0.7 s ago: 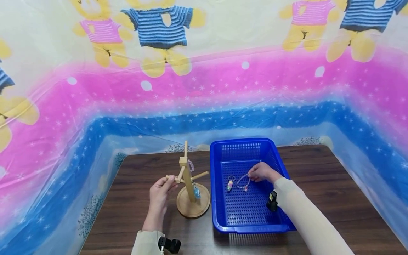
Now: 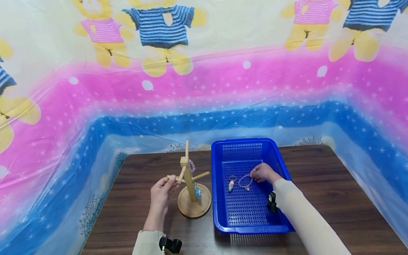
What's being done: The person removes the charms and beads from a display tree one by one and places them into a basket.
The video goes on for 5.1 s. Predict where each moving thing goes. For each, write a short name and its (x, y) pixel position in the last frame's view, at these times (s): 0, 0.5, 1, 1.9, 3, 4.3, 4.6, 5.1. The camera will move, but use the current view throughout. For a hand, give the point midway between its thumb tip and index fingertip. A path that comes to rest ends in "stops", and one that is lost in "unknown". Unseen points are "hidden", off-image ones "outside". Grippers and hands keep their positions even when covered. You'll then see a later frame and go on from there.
right hand: (245, 174) (245, 174) (245, 174) (243, 164) (217, 167) (203, 171) (202, 174) (200, 180)

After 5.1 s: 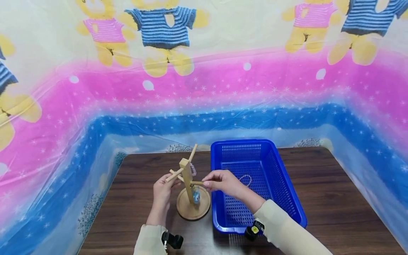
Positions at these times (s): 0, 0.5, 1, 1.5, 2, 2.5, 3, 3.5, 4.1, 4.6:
left hand: (175, 173) (178, 169) (181, 169) (182, 169) (183, 168) (186, 166) (188, 166) (171, 162) (160, 154) (162, 154)
right hand: (200, 180) (196, 185) (191, 189) (186, 191) (184, 191) stops

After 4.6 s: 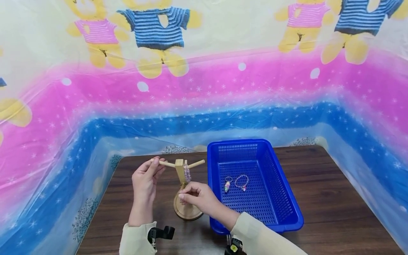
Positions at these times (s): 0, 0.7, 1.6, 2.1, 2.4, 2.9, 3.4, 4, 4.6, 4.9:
blue dolphin keychain: (187, 201) (187, 201) (186, 197) (187, 197) (187, 198) (186, 200) (185, 200) (184, 203) (184, 205) (183, 208)
right hand: (177, 192) (182, 191) (184, 185) (183, 184) (183, 184) (183, 185) (183, 186) (181, 188) (180, 191) (180, 191)

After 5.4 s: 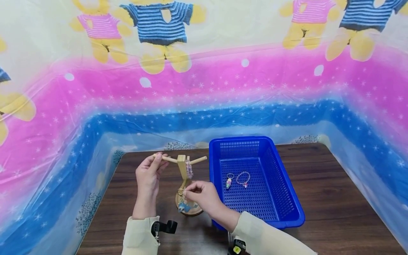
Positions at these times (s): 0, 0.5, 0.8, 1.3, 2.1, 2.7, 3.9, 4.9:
blue dolphin keychain: (184, 206) (184, 208) (189, 205) (198, 197) (220, 186) (228, 183) (231, 196) (229, 190)
right hand: (181, 189) (180, 192) (183, 189) (194, 179) (218, 168) (224, 169) (227, 178) (231, 172)

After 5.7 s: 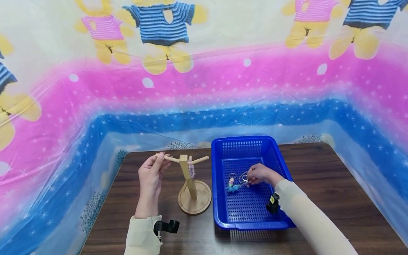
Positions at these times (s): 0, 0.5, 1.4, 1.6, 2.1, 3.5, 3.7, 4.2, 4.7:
blue dolphin keychain: (235, 188) (243, 193) stops
right hand: (242, 175) (246, 175) (245, 176) (245, 176) (245, 176) (209, 157) (206, 156) (203, 156) (202, 158)

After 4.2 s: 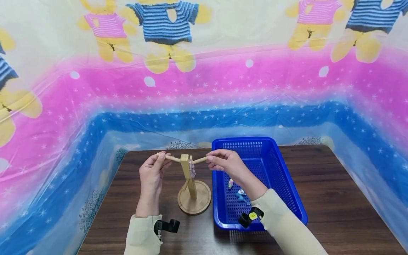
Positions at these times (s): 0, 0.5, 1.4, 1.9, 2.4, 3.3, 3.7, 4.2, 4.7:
left hand: (164, 151) (165, 150) (171, 144) (176, 142) (184, 141) (170, 156) (170, 166) (171, 169) (171, 171)
right hand: (204, 156) (203, 158) (195, 171) (188, 175) (183, 178) stops

